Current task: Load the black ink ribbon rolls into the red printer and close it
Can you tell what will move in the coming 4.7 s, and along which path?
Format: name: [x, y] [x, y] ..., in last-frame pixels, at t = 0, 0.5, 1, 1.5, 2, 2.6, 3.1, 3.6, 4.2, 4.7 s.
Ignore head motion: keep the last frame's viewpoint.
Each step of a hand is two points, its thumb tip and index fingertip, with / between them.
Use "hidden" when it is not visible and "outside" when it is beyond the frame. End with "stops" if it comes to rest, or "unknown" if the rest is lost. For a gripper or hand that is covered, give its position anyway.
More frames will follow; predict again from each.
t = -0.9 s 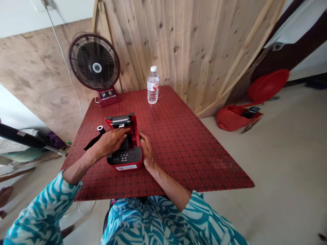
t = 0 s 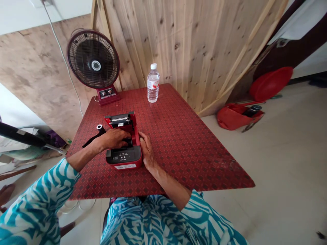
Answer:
black ink ribbon roll: [101, 129] [101, 129] [101, 129] [101, 129] [101, 129] [102, 130] [97, 123] [104, 132] [108, 141] [112, 147]
black ink ribbon roll: [126, 142] [41, 140] [57, 151] [78, 137] [84, 135] stops
left hand: [125, 143]/[130, 143] [59, 142]/[53, 132] [76, 148]/[72, 145] [88, 137]/[88, 132] [97, 127]/[96, 120] [100, 132]/[105, 125] [98, 123]/[98, 118] [107, 137]/[105, 127] [109, 146]/[110, 132] [112, 152]/[116, 140]

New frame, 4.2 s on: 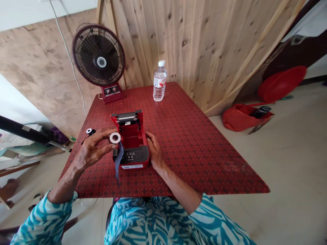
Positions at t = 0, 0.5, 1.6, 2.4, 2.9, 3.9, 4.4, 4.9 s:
black ink ribbon roll: [115, 141] [120, 147] [116, 147] [117, 150] [117, 147] [115, 147] [113, 148] [127, 131]
left hand: [116, 145]/[117, 131] [120, 151]/[123, 139] [116, 152]/[117, 139] [116, 154]/[117, 142] [116, 150]/[116, 138] unknown

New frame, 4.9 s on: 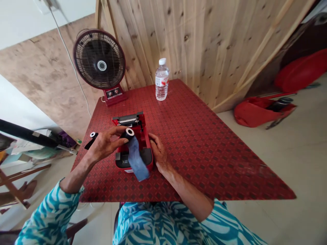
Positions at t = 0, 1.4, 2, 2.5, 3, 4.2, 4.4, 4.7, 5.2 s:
black ink ribbon roll: [128, 135] [137, 144] [130, 148] hidden hidden hidden hidden hidden hidden
left hand: [128, 140]/[128, 129] [131, 160]/[134, 150] [131, 170]/[136, 166] [132, 174]/[138, 167] [128, 175]/[132, 163] [117, 151]/[120, 137] [118, 147]/[120, 137] [119, 148]/[121, 136] [118, 156]/[120, 140]
right hand: [151, 140]/[146, 134] [151, 141]/[146, 134] [151, 140]/[147, 134] [145, 119]/[137, 129] [143, 141]/[140, 129] unknown

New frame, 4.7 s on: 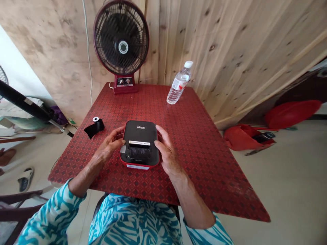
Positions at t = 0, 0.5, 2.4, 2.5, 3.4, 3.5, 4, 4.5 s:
black ink ribbon roll: [98, 123] [98, 123] hidden hidden [92, 123] [95, 130] [101, 155] [120, 146]
left hand: [126, 141]/[127, 128] [123, 148]/[126, 132] [114, 114]/[114, 107] unknown
right hand: [154, 140]/[155, 127] [160, 142]/[158, 134] [157, 144]/[154, 138] stops

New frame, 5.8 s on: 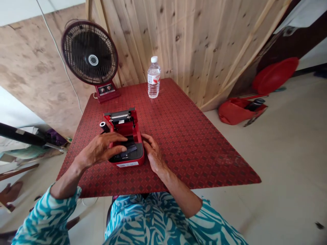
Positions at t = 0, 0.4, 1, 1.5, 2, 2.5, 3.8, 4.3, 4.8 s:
black ink ribbon roll: [128, 140] [127, 142] [128, 141] [125, 144] [123, 145] [120, 146] hidden hidden hidden
left hand: [127, 147]/[130, 141] [127, 155]/[131, 148] [126, 146]/[129, 146] [126, 162]/[130, 161] [125, 168]/[130, 163] [125, 170]/[130, 163] [109, 150]/[110, 139] [118, 137]/[113, 124] [111, 148]/[113, 133]
right hand: [143, 141]/[140, 135] [144, 141]/[141, 136] [144, 141]/[141, 135] [144, 141]/[141, 136] [143, 138]/[141, 133] [137, 114]/[134, 111] [141, 135]/[138, 129] [141, 136]/[136, 130] [142, 137]/[138, 130]

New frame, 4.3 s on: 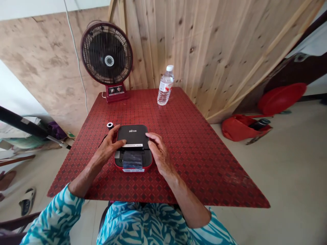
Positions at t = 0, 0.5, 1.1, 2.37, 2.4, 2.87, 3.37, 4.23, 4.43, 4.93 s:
black ink ribbon roll: [110, 127] [110, 127] [110, 127] [110, 127] [110, 127] [110, 127] [110, 127] [104, 137] [109, 143] [137, 136]
black ink ribbon roll: hidden hidden hidden [133, 139] [134, 139] [100, 120] [100, 127] stops
left hand: [127, 139]/[120, 125] [119, 150]/[121, 134] [119, 151]/[120, 136] [133, 140]/[137, 136] [133, 140]/[136, 136] [102, 127]/[102, 115] [103, 129]/[99, 126] [101, 135]/[104, 126] [101, 140]/[110, 130] [139, 141]/[140, 133]

